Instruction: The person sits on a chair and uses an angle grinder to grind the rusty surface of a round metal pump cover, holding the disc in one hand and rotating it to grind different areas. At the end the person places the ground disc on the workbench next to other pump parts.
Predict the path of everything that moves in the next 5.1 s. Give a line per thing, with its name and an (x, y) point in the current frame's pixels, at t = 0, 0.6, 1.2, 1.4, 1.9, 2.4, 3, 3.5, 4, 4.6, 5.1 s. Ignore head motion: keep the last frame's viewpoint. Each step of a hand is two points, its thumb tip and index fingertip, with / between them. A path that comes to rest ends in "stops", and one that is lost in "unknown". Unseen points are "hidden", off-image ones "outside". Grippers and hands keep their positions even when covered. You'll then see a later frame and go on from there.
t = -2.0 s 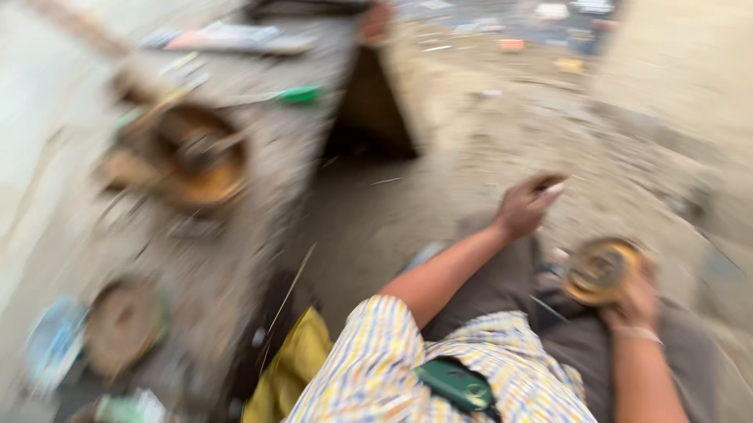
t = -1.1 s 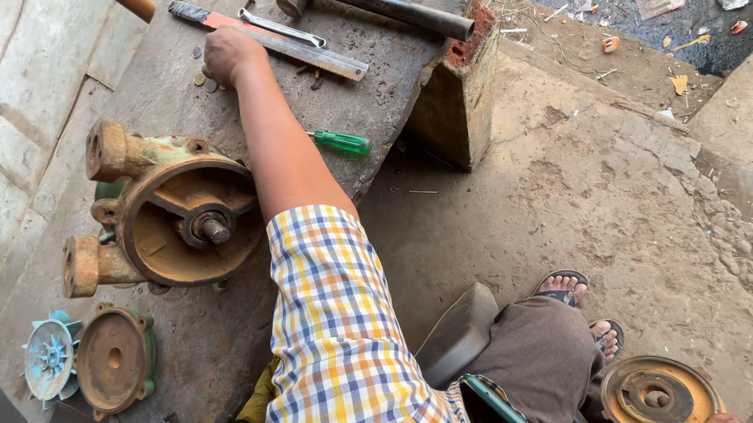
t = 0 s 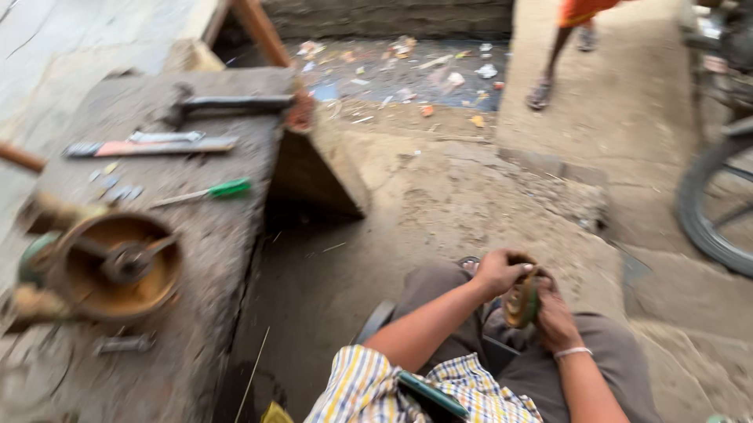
round rusty metal pump cover: (522, 298) (522, 300) (547, 262) (546, 248) (546, 247) (538, 245) (522, 243) (513, 244) (490, 258) (482, 247) (489, 249)
green angle grinder: hidden outside outside outside outside outside outside outside outside outside (693, 292)
small coin: hidden (496, 250) (540, 194) (556, 173) (605, 110) hidden hidden hidden hidden hidden hidden
left hand: (537, 265)/(539, 259) (504, 241)/(490, 244) (501, 229)/(537, 235) (501, 229)/(528, 226) (503, 229)/(528, 225) (502, 225)/(528, 223) (490, 219)/(515, 218) (483, 218)/(508, 215) (456, 233)/(479, 231) (444, 228)/(470, 220) (454, 230)/(476, 224)
right hand: (541, 268)/(527, 256) (536, 275)/(522, 271) (631, 245)/(614, 243) (644, 176)/(633, 179) (621, 103)/(649, 95) outside outside outside outside outside (708, 295)/(694, 266)

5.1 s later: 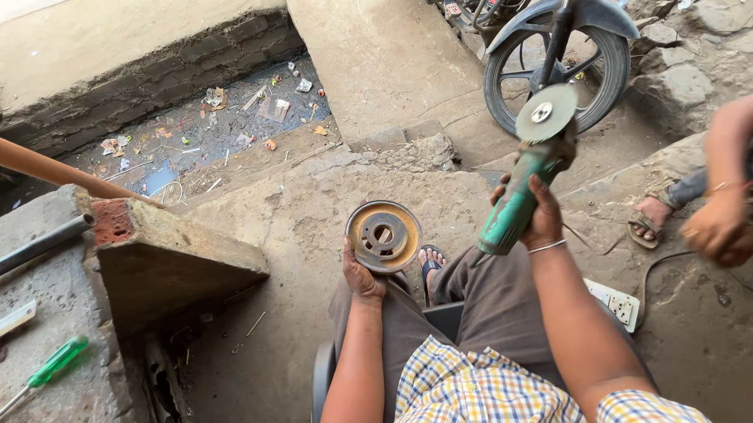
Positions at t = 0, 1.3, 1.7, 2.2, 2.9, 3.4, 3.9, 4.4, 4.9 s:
round rusty metal pump cover: (384, 236) (431, 220) (431, 225) (432, 234) (424, 227) (429, 229) (429, 231) (436, 233) (440, 226)
green angle grinder: (527, 179) (458, 190) stops
left hand: (345, 239)/(361, 222) (451, 227)/(427, 215) (452, 229)/(429, 219) (451, 237)/(435, 226) (443, 235)/(425, 222) (448, 236)/(428, 222) (448, 237)/(434, 225) (456, 237)/(439, 222) (460, 235)/(440, 219)
right hand: (535, 176)/(518, 160) (462, 173)/(447, 179) (467, 169)/(444, 184) (459, 172)/(449, 184) (463, 171)/(446, 176) (455, 178)/(447, 184) stops

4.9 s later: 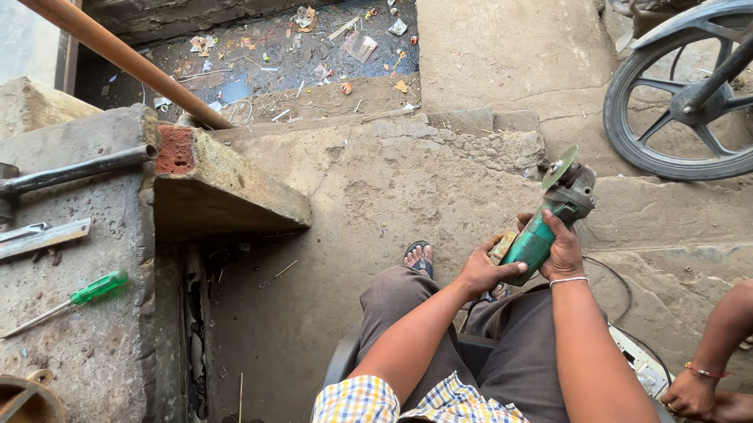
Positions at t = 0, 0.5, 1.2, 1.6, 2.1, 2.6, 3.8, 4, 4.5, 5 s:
round rusty metal pump cover: (502, 247) (504, 250) (504, 246) (508, 248) (510, 247) (507, 249) (506, 245) (507, 246) (503, 247) (471, 244)
green angle grinder: (545, 228) (547, 228) (547, 227) (547, 229) (549, 226) (546, 226) (546, 230) (544, 230) (540, 227) (514, 224)
left hand: (524, 268)/(504, 237) (526, 269)/(507, 239) (522, 268)/(503, 238) (526, 269)/(508, 239) (527, 270)/(506, 236) (527, 269)/(505, 239) (531, 267)/(507, 231) (533, 267)/(510, 231) (524, 271)/(506, 238) (492, 269)/(475, 243)
right hand: (546, 208)/(536, 206) (545, 210)/(538, 206) (548, 209)/(540, 195) (549, 209)/(542, 204) (582, 208)/(543, 200) (544, 208)/(539, 207) (543, 207)/(536, 208) (540, 207)/(536, 206) (538, 208)/(529, 211) (519, 210)/(521, 205)

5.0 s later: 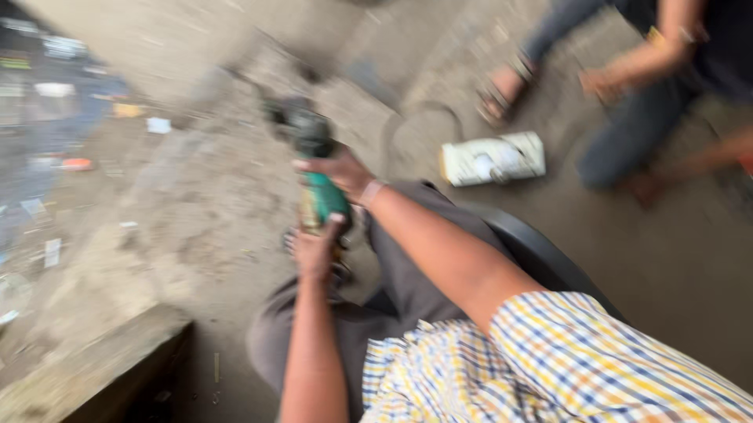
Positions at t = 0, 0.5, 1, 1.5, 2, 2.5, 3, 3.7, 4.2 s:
round rusty metal pump cover: (308, 211) (302, 223) (319, 212) (328, 202) (309, 208) (227, 207) (227, 200) (234, 204) (236, 204)
green angle grinder: (315, 168) (302, 170) (325, 162) (333, 154) (342, 140) (343, 129) (306, 157) (284, 169) (283, 168)
left hand: (341, 215)/(313, 204) (330, 222)/(304, 203) (346, 215)/(316, 197) (357, 206)/(317, 188) (288, 204)/(297, 191) (184, 239)/(194, 204) (194, 224)/(200, 196) (197, 229)/(205, 200) (200, 227)/(210, 198)
right hand: (298, 164)/(299, 154) (289, 171)/(289, 161) (316, 147)/(309, 149) (331, 129)/(320, 143) (360, 98)/(318, 117) (357, 101)/(331, 118) (284, 165)/(297, 146) (278, 202)/(302, 157) (280, 203)/(302, 157)

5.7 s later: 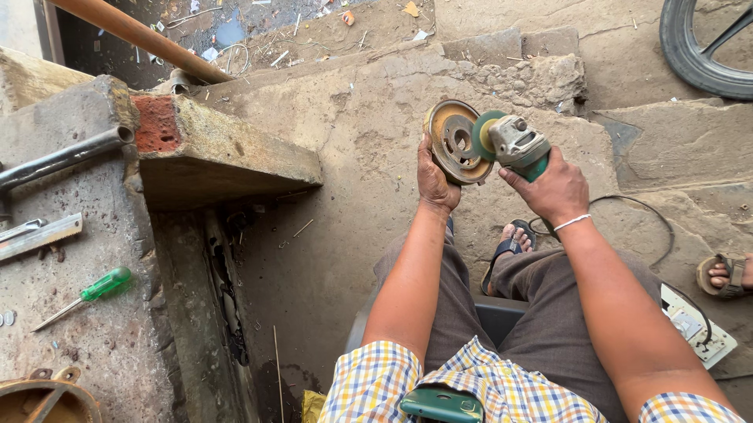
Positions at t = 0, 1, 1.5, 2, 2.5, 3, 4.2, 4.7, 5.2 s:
round rusty metal pump cover: (459, 142) (457, 142) (463, 143) (466, 143) (467, 144) (473, 149) (474, 148) (471, 145) (466, 140)
left hand: (423, 137)/(445, 122) (422, 135)/(444, 121) (428, 137)/(451, 124) (432, 137)/(458, 125) (434, 136)/(459, 125) (443, 136)/(467, 128) (443, 135)/(468, 128) (446, 137)/(466, 129) (435, 136)/(454, 125)

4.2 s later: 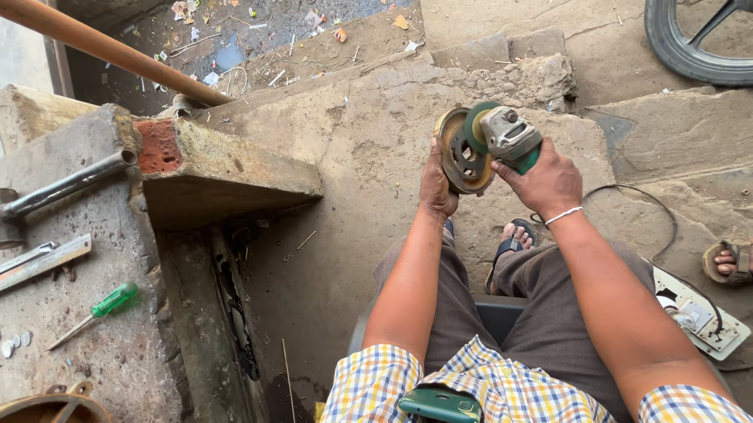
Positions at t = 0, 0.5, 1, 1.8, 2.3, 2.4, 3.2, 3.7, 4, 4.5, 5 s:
left hand: (434, 140)/(458, 131) (436, 141)/(456, 132) (426, 141)/(444, 130) (412, 141)/(433, 128) (416, 143)/(438, 131) (417, 143)/(438, 131) (416, 144)/(439, 133) (414, 142)/(437, 130) stops

